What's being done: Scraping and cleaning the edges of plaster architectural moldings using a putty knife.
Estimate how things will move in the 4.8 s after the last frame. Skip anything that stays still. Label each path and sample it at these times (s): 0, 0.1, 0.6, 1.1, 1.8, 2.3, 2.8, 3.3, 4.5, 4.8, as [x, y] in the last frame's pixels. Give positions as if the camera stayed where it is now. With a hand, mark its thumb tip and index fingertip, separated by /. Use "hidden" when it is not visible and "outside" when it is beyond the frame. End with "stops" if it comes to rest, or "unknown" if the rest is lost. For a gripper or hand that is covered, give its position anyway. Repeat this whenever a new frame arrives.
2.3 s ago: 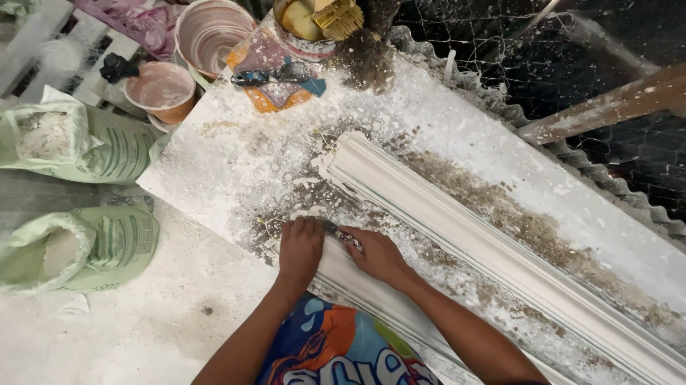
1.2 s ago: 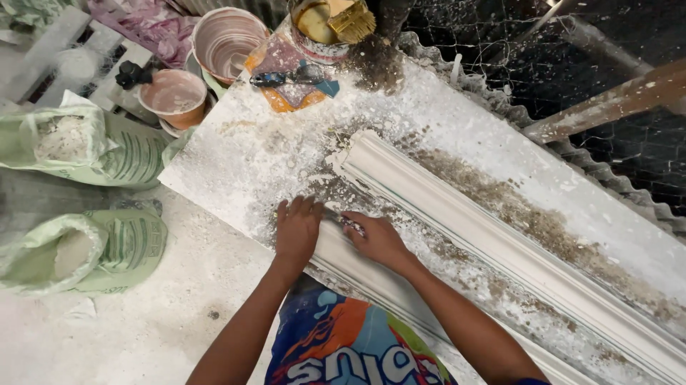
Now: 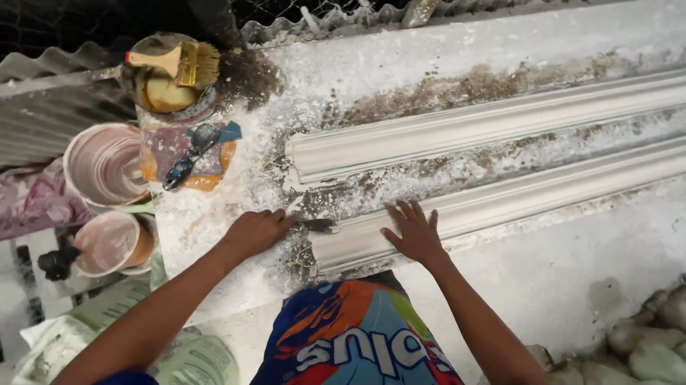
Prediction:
putty knife with a dark blade: [304, 225] [298, 229] [343, 214] [349, 213] [381, 207] [349, 224] [380, 207] [392, 204] [430, 188] [405, 193]
left hand: [284, 232]/[291, 221] [279, 233]/[287, 220] [328, 218]/[333, 209] [332, 215]/[338, 206] [370, 213]/[370, 203] [338, 231]/[337, 221] [366, 211]/[371, 200] [378, 207]/[383, 198] [421, 193]/[417, 184] [394, 198]/[393, 188]
right hand: [384, 231]/[387, 209] [382, 234]/[386, 212] [383, 231]/[384, 213] [387, 227]/[383, 214] [439, 215]/[422, 202] [450, 213]/[434, 200] [453, 208]/[437, 193] [452, 208]/[435, 196] [466, 196]/[451, 186] [469, 197]/[453, 186]

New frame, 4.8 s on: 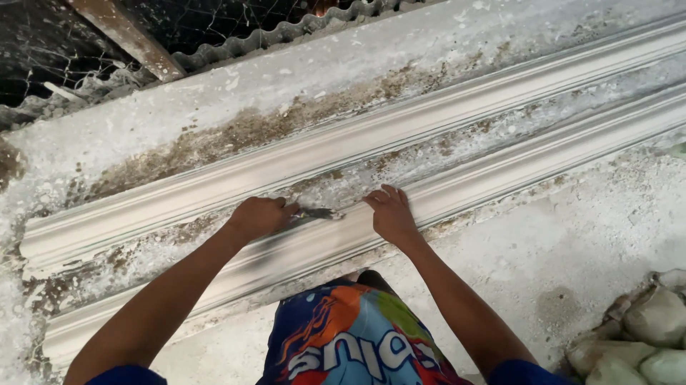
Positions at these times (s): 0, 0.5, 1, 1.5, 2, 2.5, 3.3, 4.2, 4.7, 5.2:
putty knife with a dark blade: [305, 213] [303, 205] [310, 201] [318, 196] [329, 191] [323, 189] [364, 179] [404, 158] [389, 150] [407, 133]
left hand: [290, 219]/[295, 208] [286, 209]/[295, 198] [291, 207]/[302, 196] [296, 199]/[311, 189] [312, 195]/[323, 187] [303, 195]/[314, 186] [349, 186]/[353, 175] [390, 164]/[391, 156] [376, 157]/[371, 157] [403, 144]/[389, 138]
right hand: [379, 213]/[365, 202] [372, 209]/[359, 195] [375, 209]/[361, 191] [373, 203]/[373, 184] [372, 204]/[373, 187] [372, 201]/[384, 182] [405, 188]/[413, 169] [417, 181]/[419, 167] [427, 180]/[428, 166] [443, 187]/[443, 173]

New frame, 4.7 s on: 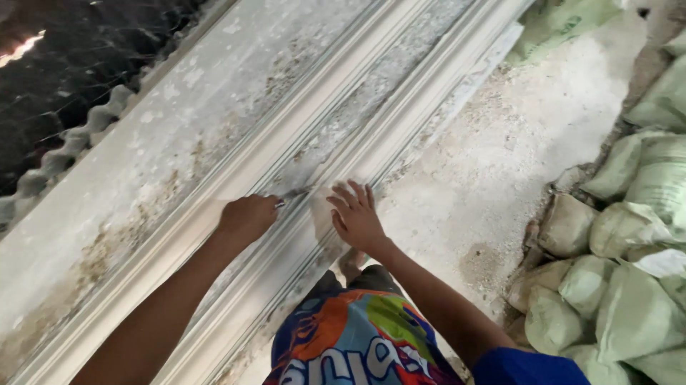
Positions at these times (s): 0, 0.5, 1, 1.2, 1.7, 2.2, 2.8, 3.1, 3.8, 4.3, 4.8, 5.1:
putty knife with a dark blade: [285, 199] [288, 183] [295, 189] [294, 189] [293, 223] [256, 276] [290, 241] [323, 188] [314, 219] [299, 230] [327, 212] [323, 223]
left hand: [273, 214]/[272, 211] [284, 200]/[275, 193] [295, 212]/[286, 199] [294, 214]/[287, 199] [284, 240]/[283, 223] [245, 294]/[247, 274] [280, 255]/[281, 237] [309, 203]/[307, 191] [301, 235]/[299, 223] [288, 244]/[292, 231] [317, 224]/[316, 215] [312, 237]/[314, 225]
right hand: [334, 213]/[328, 200] [349, 217]/[344, 203] [349, 216]/[343, 205] [346, 217]/[341, 205] [340, 216]/[338, 197] [337, 216]/[335, 193] [340, 215]/[338, 194] [346, 215]/[339, 205] [366, 208]/[358, 199] [361, 203]/[363, 178] [361, 203]/[365, 178] [369, 206]/[369, 180]

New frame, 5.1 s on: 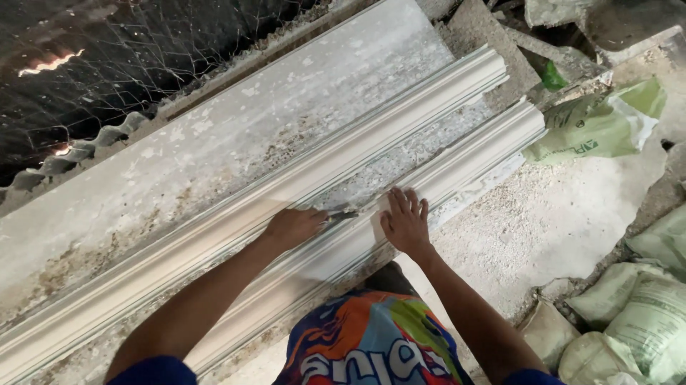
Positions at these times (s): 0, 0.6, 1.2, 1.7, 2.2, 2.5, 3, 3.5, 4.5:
putty knife with a dark blade: [332, 217] [340, 215] [309, 234] [354, 214] [348, 220] [356, 210] [374, 197] [369, 194] [352, 209]
left hand: [318, 227]/[323, 216] [327, 223]/[332, 211] [295, 245]/[301, 232] [344, 224]/[346, 214] [336, 231]/[341, 221] [347, 219]/[350, 209] [357, 206]/[363, 199] [362, 200]/[370, 188] [345, 219]/[349, 213]
right hand: [383, 217]/[391, 193] [383, 217]/[391, 193] [393, 219]/[395, 196] [395, 223]/[391, 201] [401, 226]/[401, 203] [399, 225]/[407, 203] [394, 232]/[400, 206] [403, 235]/[403, 210] [404, 237]/[400, 211]

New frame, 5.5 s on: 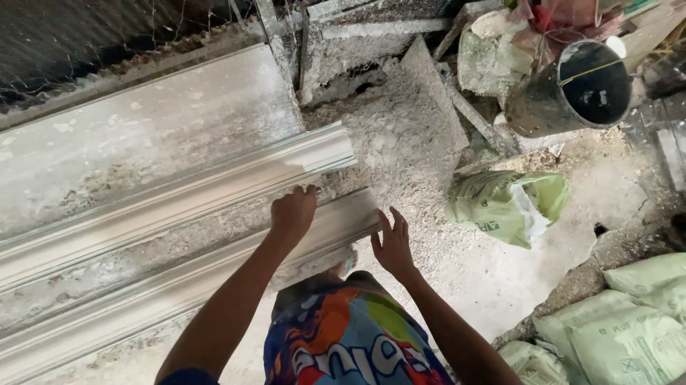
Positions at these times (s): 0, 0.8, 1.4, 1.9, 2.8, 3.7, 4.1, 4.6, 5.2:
putty knife with a dark blade: [317, 196] [322, 225] [315, 236] [329, 232] [286, 247] [334, 220] [349, 215] [346, 210] [350, 214]
left hand: [311, 201]/[307, 195] [316, 247]/[311, 231] [305, 255]/[309, 246] [318, 252]/[326, 243] [274, 270]/[282, 262] [321, 241]/[332, 230] [333, 233]/[340, 226] [333, 228]/[339, 222] [343, 226]/[348, 222]
right hand: [374, 235]/[376, 211] [389, 212]/[391, 206] [392, 220]/[397, 213] [393, 220]/[394, 212] [397, 221]/[394, 220] [417, 212]/[414, 211] [408, 218]/[408, 212] [401, 216]/[398, 216] [394, 220]/[394, 217]

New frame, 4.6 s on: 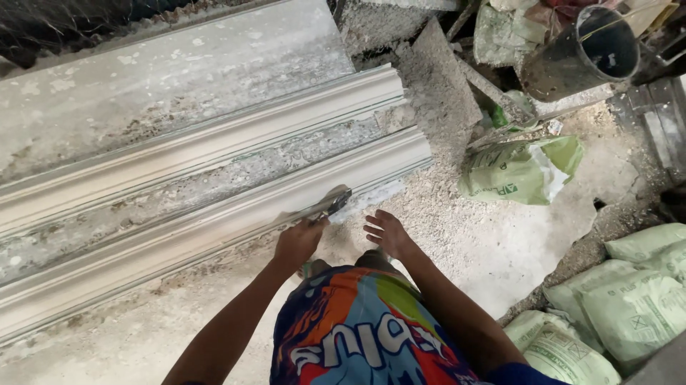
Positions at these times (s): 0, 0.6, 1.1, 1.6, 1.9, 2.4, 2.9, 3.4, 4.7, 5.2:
putty knife with a dark blade: [329, 211] [335, 214] [327, 212] [350, 209] [358, 205] [345, 211] [378, 189] [303, 167] [355, 245] [369, 210]
left hand: [319, 229]/[323, 223] [329, 226]/[333, 222] [322, 228]/[323, 226] [347, 222]/[348, 219] [357, 218]/[360, 213] [338, 229]/[345, 222] [364, 213]/[369, 198] [294, 179]/[297, 173] [381, 257]/[352, 249] [399, 214]/[375, 216]
right hand: [380, 213]/[377, 213] [374, 217]/[372, 215] [382, 218]/[379, 217] [381, 218]/[378, 217] [384, 221]/[382, 220] [386, 224]/[382, 223] [386, 220]/[383, 220] [397, 219]/[394, 219] [398, 202]/[377, 167] [382, 203]/[358, 172]

